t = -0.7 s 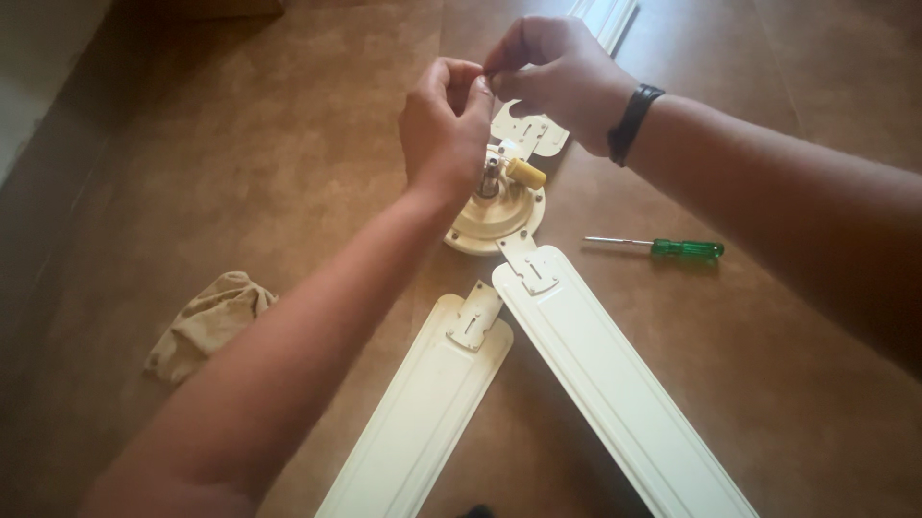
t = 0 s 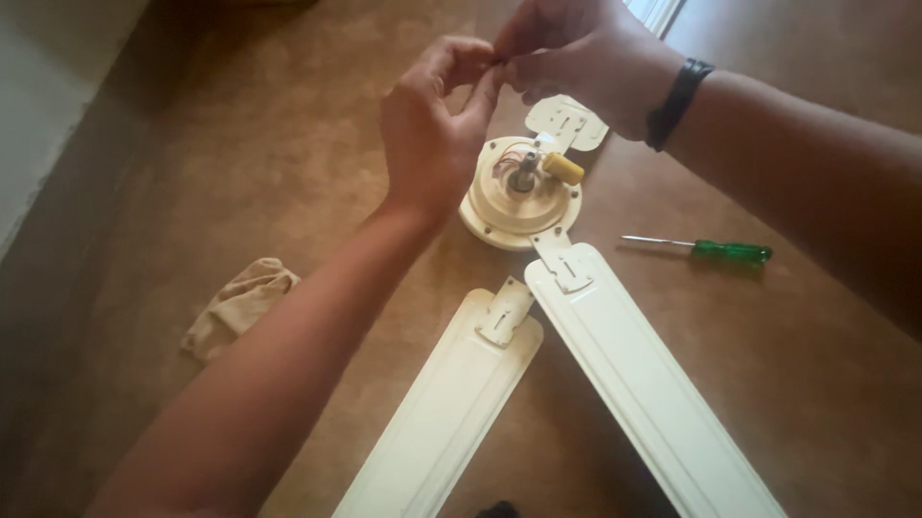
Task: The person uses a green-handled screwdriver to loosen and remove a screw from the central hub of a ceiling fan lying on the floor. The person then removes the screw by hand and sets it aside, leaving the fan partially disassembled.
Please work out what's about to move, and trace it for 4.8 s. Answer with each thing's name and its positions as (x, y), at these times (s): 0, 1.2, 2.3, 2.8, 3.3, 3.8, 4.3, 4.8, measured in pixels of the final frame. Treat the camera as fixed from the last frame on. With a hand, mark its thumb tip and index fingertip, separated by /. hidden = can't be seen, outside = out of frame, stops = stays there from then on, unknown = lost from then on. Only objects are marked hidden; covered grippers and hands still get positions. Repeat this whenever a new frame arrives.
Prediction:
green-handled screwdriver: (706, 249) (706, 249) (706, 249) (706, 249) (706, 249) (699, 235) (657, 194) (609, 154)
small metal screw: (500, 62) hidden hidden hidden (381, 303) stops
left hand: (497, 72)/(488, 56) (428, 268)/(427, 271) (388, 319)/(382, 314) (390, 319)/(377, 302) (385, 271)/(366, 254) (539, 293)/(544, 256) (553, 332)/(566, 277) (546, 309)/(547, 249)
right hand: (516, 75)/(502, 51) (534, 188)/(518, 162) (527, 193)/(521, 194) (543, 187)/(548, 192) (623, 202)/(613, 181) (711, 249)/(698, 212) (675, 213)/(674, 215) (592, 155)/(607, 147)

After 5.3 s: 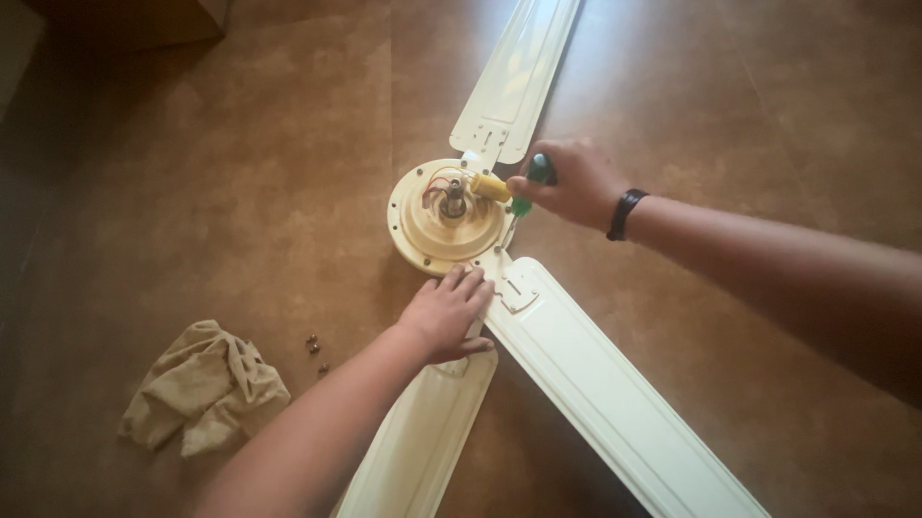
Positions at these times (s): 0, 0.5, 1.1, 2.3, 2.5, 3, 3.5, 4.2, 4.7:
green-handled screwdriver: (523, 201) (516, 204) (509, 204) (516, 218) (510, 228) (557, 233) (513, 223) stops
left hand: (489, 347)/(488, 282) (478, 346)/(488, 282) (476, 346)/(488, 282) (473, 333)/(494, 284) (468, 326)/(485, 279) (476, 316)/(485, 276) (498, 298)/(470, 305) (493, 299)/(493, 309) (499, 304)/(496, 312)
right hand: (512, 183)/(529, 175) (509, 187)/(526, 176) (500, 187)/(519, 177) (495, 202)/(525, 194) (521, 211)/(520, 210) (566, 245)/(559, 211) (467, 175)/(524, 186) (520, 214)/(512, 203) (532, 222)/(537, 221)

